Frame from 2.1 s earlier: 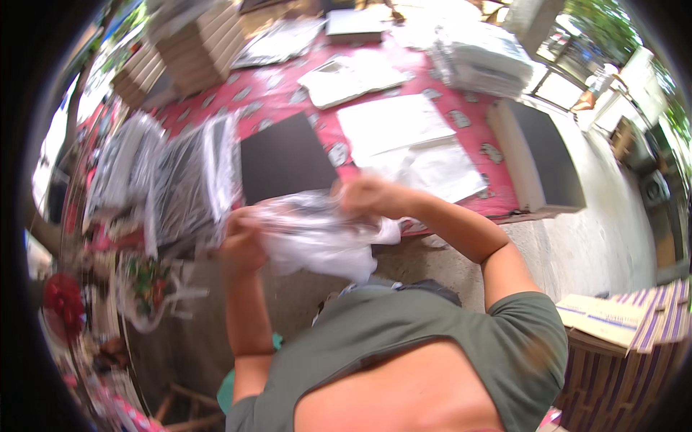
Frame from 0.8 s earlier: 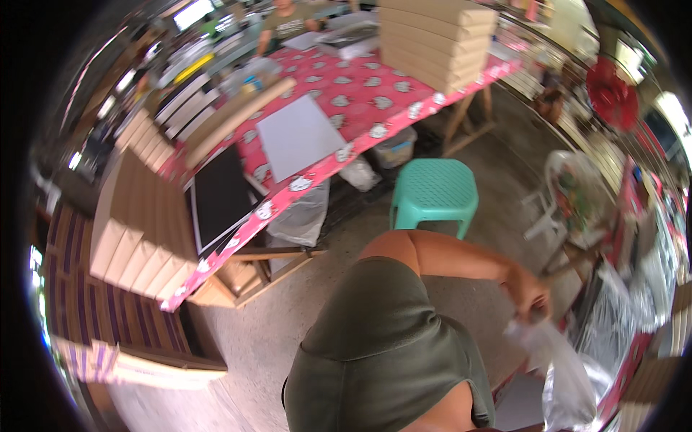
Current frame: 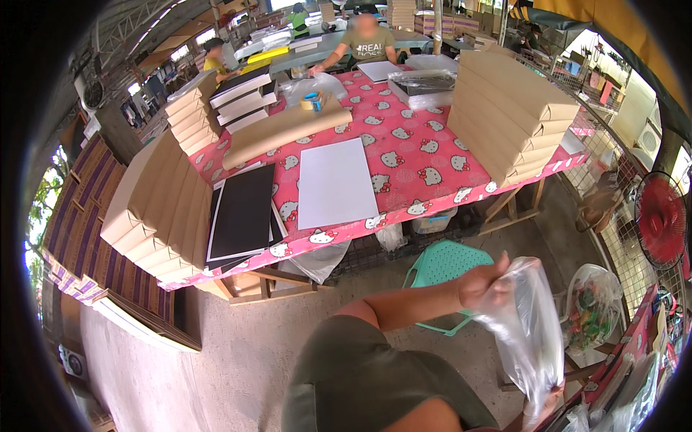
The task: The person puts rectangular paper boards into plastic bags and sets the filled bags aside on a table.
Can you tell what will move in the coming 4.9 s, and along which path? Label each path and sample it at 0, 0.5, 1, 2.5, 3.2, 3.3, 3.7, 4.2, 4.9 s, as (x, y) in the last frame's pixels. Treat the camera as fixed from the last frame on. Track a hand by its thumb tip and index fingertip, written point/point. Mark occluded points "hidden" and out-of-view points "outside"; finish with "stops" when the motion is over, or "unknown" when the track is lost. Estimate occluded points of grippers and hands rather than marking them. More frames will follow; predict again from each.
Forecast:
clear plastic bag: (528, 329) (521, 367) outside outside hidden hidden outside outside outside
left hand: (502, 256)/(529, 269) (525, 284)/(530, 312) (516, 431)/outside outside unknown
right hand: (524, 385)/(530, 375) (529, 420)/(539, 405) outside outside unknown

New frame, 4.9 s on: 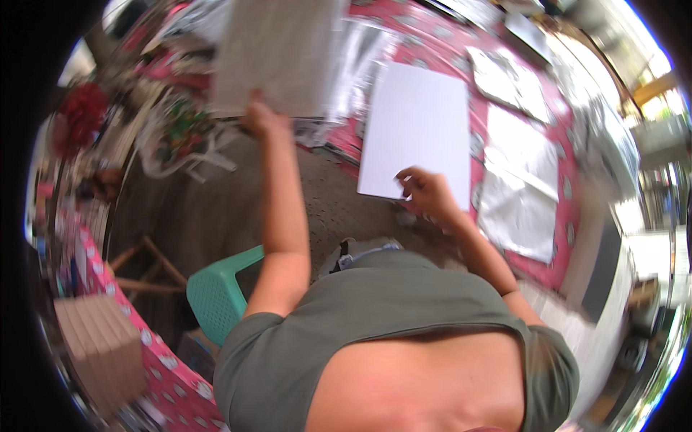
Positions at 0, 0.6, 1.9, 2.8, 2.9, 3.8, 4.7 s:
clear plastic bag: (279, 54) (283, 58) (282, 74) stops
black and white paper board: (279, 56) (283, 61) (282, 76) stops
clear plastic bag: (521, 184) (521, 184) (386, 134) (376, 199) (385, 192) (450, 174) (424, 205)
clear plastic bag: hidden hidden (531, 151) (516, 165) stops
left hand: (247, 92)/(250, 90) (258, 89)/(230, 105) (306, 113)/(322, 134) (342, 153)/(350, 147) (343, 152)/(349, 141) (288, 143)/(366, 117) (363, 167)/(372, 171)
right hand: (406, 181)/(402, 176) (530, 201)/(528, 200) (568, 175)/(564, 172) (408, 151)/(406, 148) (410, 145)/(408, 142) (455, 223)/(443, 212) (473, 208)/(468, 206)

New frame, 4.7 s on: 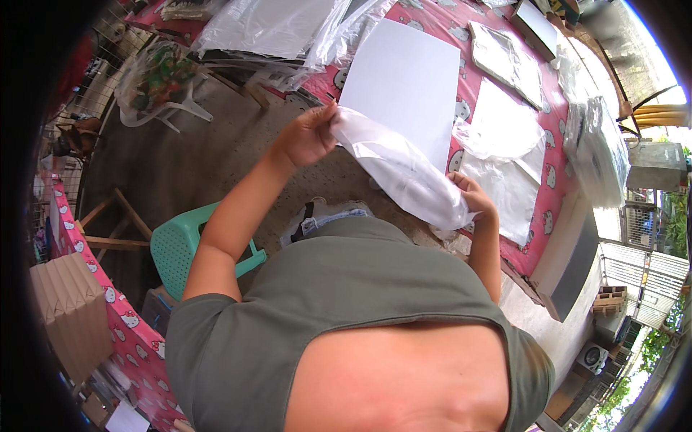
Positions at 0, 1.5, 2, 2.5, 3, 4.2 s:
clear plastic bag: (400, 167) (465, 13) (469, 5) (431, 67) (407, 107) (392, 129)
black and white paper board: (402, 86) (458, 22) (452, 23) (411, 106) (392, 145) (388, 143)
left hand: (338, 114)/(347, 120) (345, 44)/(342, 47) outside (362, 90)/(343, 47) (313, 138)/(320, 112) (319, 173)/(311, 152)
right hand: (452, 178)/(446, 175) (486, 79)/(480, 86) (524, 42)/(526, 37) (483, 113)/(493, 98) (458, 179)/(461, 163) (438, 208)/(439, 196)

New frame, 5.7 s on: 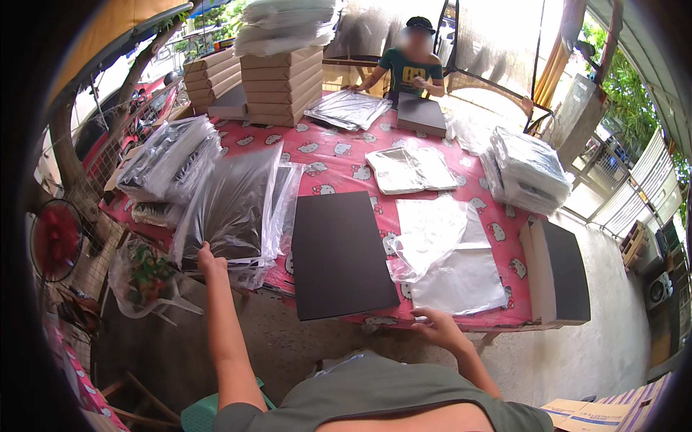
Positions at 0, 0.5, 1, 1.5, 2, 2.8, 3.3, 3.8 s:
clear plastic bag: (232, 205) (245, 210) (237, 226) stops
black and white paper board: (232, 207) (244, 212) (236, 228) stops
clear plastic bag: (427, 232) (427, 232) (426, 240) (424, 252) (375, 309) (365, 305) (402, 330) (380, 329)
left hand: (202, 238)/(209, 243) (216, 222)/(191, 221) (318, 259)/(305, 230) (370, 288)/(369, 260) (347, 271)/(346, 272) (318, 278)/(322, 282) (311, 328)/(315, 333) (299, 342)/(308, 334)
right hand: (413, 327)/(413, 311) (426, 305)/(428, 289) (421, 256)/(421, 256) (397, 268)/(393, 261) (403, 271)/(403, 269) (416, 268)/(411, 264) (430, 296)/(417, 293) (434, 275)/(416, 277)

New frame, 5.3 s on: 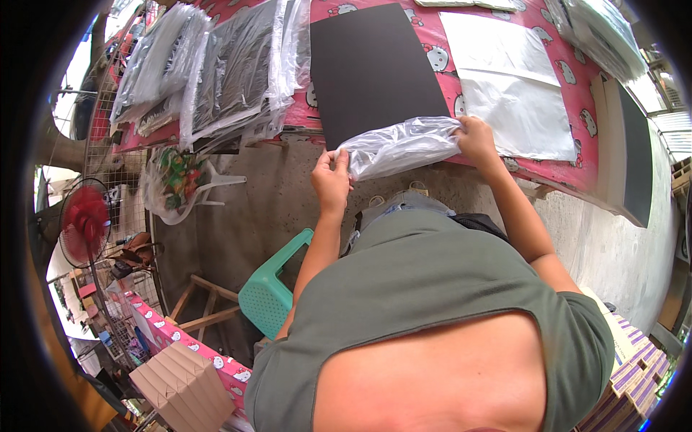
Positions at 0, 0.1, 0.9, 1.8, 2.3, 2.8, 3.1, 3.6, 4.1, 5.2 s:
clear plastic bag: (398, 147) (399, 146) outside (346, 9) (379, 95) (357, 87) (249, 42) (241, 64) (227, 75) (227, 75)
black and white paper board: (375, 73) (375, 73) outside (357, 39) (391, 132) (361, 91) (255, 42) (243, 65) (229, 75) (229, 75)
left hand: (344, 149)/(346, 158) (346, 150)/(346, 160) (258, 30)/(264, 21) (291, 52)/(267, 50) (321, 150)/(311, 128) (295, 161)/(306, 155) (193, 113)/(209, 91) (194, 109)/(188, 133) (329, 74)/(315, 61) (367, 85)/(376, 86)
right hand: (458, 129)/(456, 120) (458, 127)/(457, 119) outside (424, 25)/(425, 18) (471, 129)/(461, 99) (444, 182)/(438, 149) (320, 102)/(315, 79) (488, 128)/(496, 122) (496, 123)/(500, 122) (481, 77)/(480, 71)

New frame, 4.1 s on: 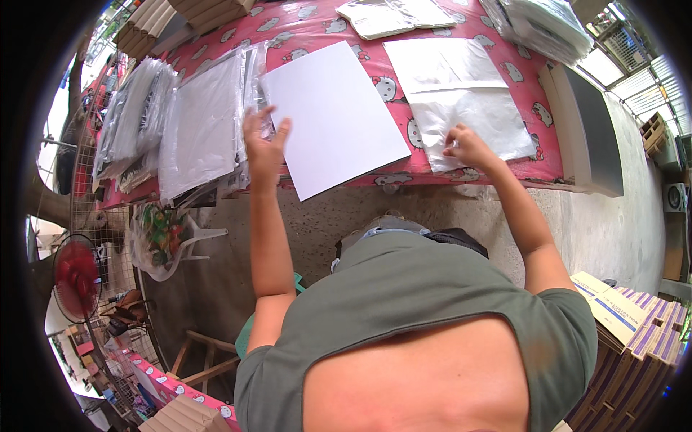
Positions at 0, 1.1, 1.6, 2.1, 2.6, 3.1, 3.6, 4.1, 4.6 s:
clear plastic bag: hidden (369, 146) (278, 166) (323, 153) (342, 164) (326, 159) (328, 164) (327, 169) (327, 174)
clear plastic bag: hidden (403, 148) (567, 95) (449, 74) stops
left hand: (287, 122)/(274, 111) (319, 128)/(328, 127) (232, 166)/(237, 159) (315, 135)/(332, 136) (335, 150)/(353, 151) (243, 150)/(253, 142) (280, 162)/(293, 161) (202, 188)/(230, 143) (238, 217)/(246, 175)
right hand: (450, 139)/(454, 136) (422, 99)/(421, 93) (536, 102)/(537, 101) (423, 142)/(425, 133) (382, 155)/(383, 113) (353, 105)/(357, 110) (395, 139)/(381, 137) (408, 178)/(397, 177) (423, 156)/(409, 147)

